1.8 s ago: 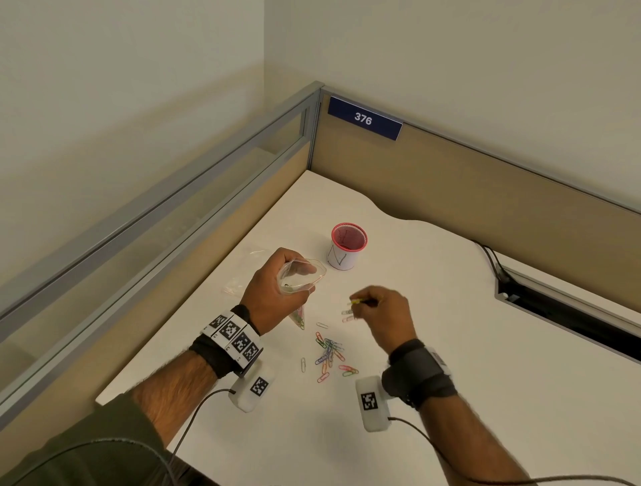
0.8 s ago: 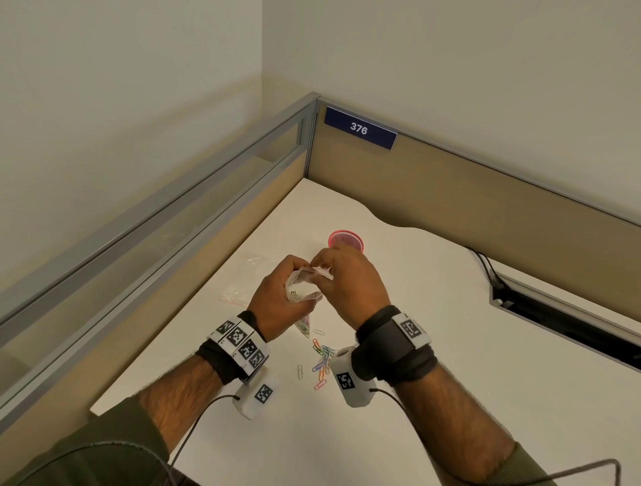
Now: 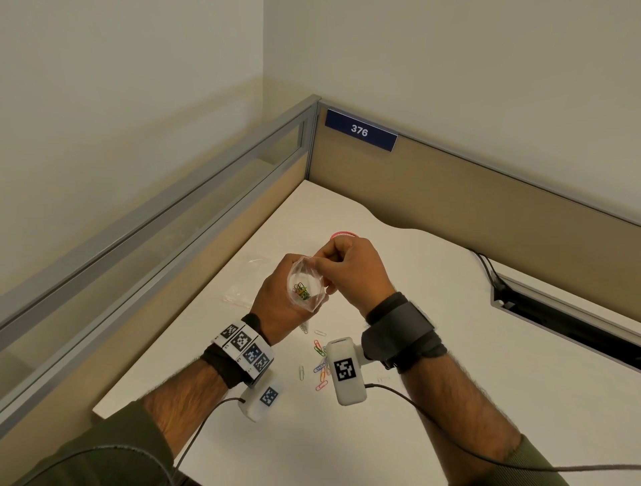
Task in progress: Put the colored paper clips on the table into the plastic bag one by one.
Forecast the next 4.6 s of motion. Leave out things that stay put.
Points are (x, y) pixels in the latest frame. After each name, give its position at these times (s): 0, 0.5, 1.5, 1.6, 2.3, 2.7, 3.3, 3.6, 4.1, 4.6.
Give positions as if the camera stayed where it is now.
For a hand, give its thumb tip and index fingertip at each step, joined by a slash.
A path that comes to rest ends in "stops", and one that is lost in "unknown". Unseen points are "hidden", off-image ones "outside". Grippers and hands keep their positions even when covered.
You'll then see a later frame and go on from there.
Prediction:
clear zip plastic bag: (306, 290) (284, 290) (279, 287) (280, 287) (293, 289) (292, 292) (290, 289) (290, 286) (298, 283) (305, 295)
bunch of yellow and dark paper clips: (301, 292) (282, 293) (278, 289) (277, 289) (289, 292) (288, 294) (286, 292) (285, 289) (293, 284) hidden
bunch of green and blue paper clips: (320, 352) (320, 352) hidden hidden (341, 361) (339, 367) (338, 358) (337, 354) (340, 266) (300, 270)
left hand: (329, 298)/(310, 264) (302, 295)/(292, 274) (302, 289)/(287, 269) (303, 290)/(288, 269) (314, 293)/(300, 270) (315, 295)/(300, 272) (309, 291)/(299, 270) (307, 289)/(299, 270) (315, 287)/(307, 267) (324, 300)/(315, 278)
right hand: (311, 257)/(315, 263) (354, 336)/(347, 326) (319, 373)/(316, 376) (331, 370)/(326, 372) (354, 355)/(350, 347) (344, 366)/(336, 352) (331, 375)/(325, 367) (343, 356)/(337, 353) (349, 276)/(346, 272) (315, 272)/(306, 266)

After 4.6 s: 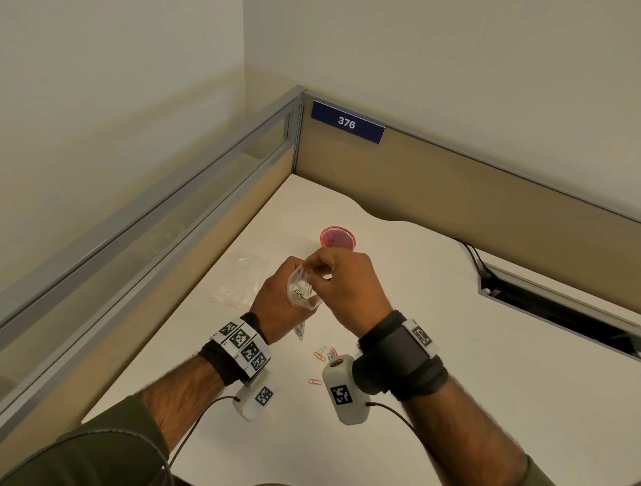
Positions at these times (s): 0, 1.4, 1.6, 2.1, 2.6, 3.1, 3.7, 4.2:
clear zip plastic bag: (301, 294) (276, 301) (270, 293) (270, 285) (283, 296) (280, 293) (292, 293) (284, 295)
small bunch of pale paper clips: (327, 354) (317, 352) (310, 346) (318, 367) (314, 371) (338, 334) (307, 270) hidden
bunch of red, orange and green paper clips: hidden hidden (314, 363) (317, 376) (323, 371) (330, 366) stops
left hand: (319, 298)/(310, 276) (296, 302)/(285, 284) (291, 293)/(278, 275) (293, 286)/(278, 268) (303, 298)/(289, 278) (299, 294)/(288, 275) (309, 297)/(297, 276) (301, 296)/(291, 277)
right hand: (310, 272)/(301, 266) (324, 356)/(325, 356) (327, 343)/(323, 332) (329, 367)/(317, 348) (320, 372)/(317, 369) (340, 328)/(337, 328) (313, 264)/(308, 262) (348, 357)/(340, 348)

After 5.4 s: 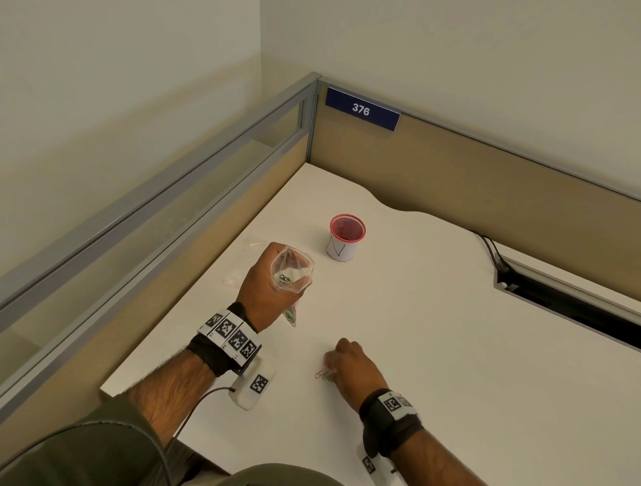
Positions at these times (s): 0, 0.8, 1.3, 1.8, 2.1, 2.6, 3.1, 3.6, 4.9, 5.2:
clear zip plastic bag: (291, 278) (292, 276) (305, 281) (298, 280) (295, 279) (294, 274) (295, 276) (300, 279) (283, 277) (290, 278)
bunch of red, orange and green paper clips: (327, 370) (351, 321) (319, 247) hidden hidden hidden hidden hidden hidden hidden
white paper clip: hidden (344, 337) (344, 337) (344, 337) (344, 347) (343, 359) (334, 320) (320, 256) hidden hidden
red paper clip: hidden (318, 348) (318, 348) (318, 348) (318, 348) (318, 348) (318, 348) (318, 348) (319, 302) (305, 248)
left hand: (309, 279)/(298, 260) (308, 277)/(297, 258) (328, 283)/(312, 261) (316, 283)/(304, 264) (312, 281)/(302, 263) (312, 277)/(301, 259) (315, 278)/(301, 258) (322, 281)/(307, 259) (302, 277)/(290, 258) (309, 279)/(297, 257)
right hand: (330, 374)/(327, 364) (355, 326)/(355, 329) (317, 251)/(317, 249) (360, 280)/(356, 277) (358, 352)/(343, 338) (344, 362)/(353, 355) (345, 347)/(346, 350) (325, 253)/(324, 252) (324, 304)/(325, 304) (311, 248)/(310, 247)

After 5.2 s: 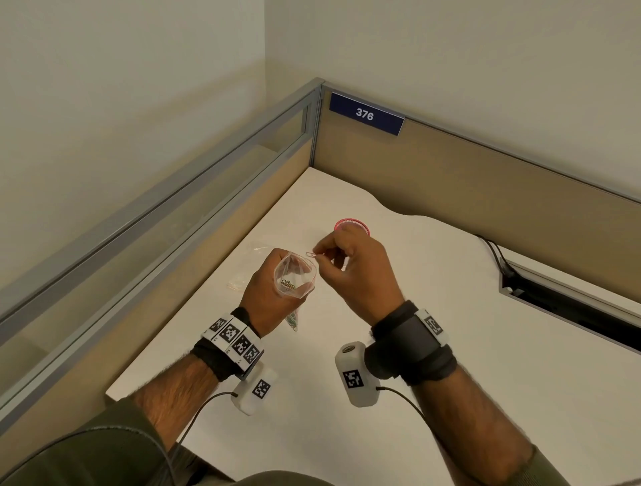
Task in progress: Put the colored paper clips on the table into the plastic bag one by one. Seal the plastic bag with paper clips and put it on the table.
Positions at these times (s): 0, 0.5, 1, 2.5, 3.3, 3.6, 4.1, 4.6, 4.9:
clear zip plastic bag: (294, 284) (294, 282) (295, 281) (324, 292) (335, 304) (338, 304) (342, 304) (353, 310) (349, 319)
left hand: (314, 284)/(302, 262) (311, 285)/(301, 265) (314, 284)/(303, 265) (343, 301)/(335, 274) (317, 282)/(323, 283) (322, 277)/(327, 280) (317, 279)/(320, 281) (336, 296)/(331, 271) (350, 298)/(348, 290)
right hand: (317, 254)/(316, 253) (355, 331)/(356, 330) (345, 367)/(348, 360) (335, 303)/(326, 301) (379, 294)/(370, 282) (375, 303)/(375, 282) (378, 290)/(377, 290) (366, 291)/(369, 294) (363, 295)/(363, 299)

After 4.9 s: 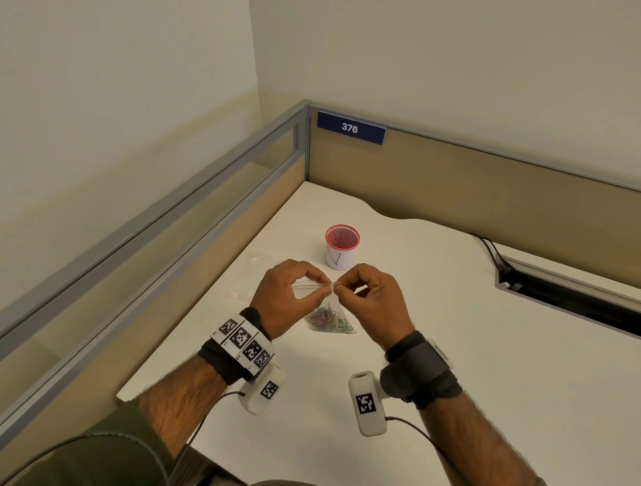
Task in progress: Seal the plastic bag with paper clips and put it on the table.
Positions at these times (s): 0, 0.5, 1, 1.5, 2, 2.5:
clear zip plastic bag: (327, 309) (330, 309) (325, 302) (328, 301) (362, 276) (300, 275)
left hand: (327, 289)/(325, 283) (331, 292)/(328, 290) (313, 285)/(311, 283) (298, 285)/(297, 284) (261, 265)/(261, 277) (287, 261)/(317, 289)
right hand: (338, 286)/(339, 289) (341, 292)/(341, 296) (340, 287)/(345, 291) (352, 288)/(355, 292) (376, 267)/(374, 265) (324, 288)/(321, 285)

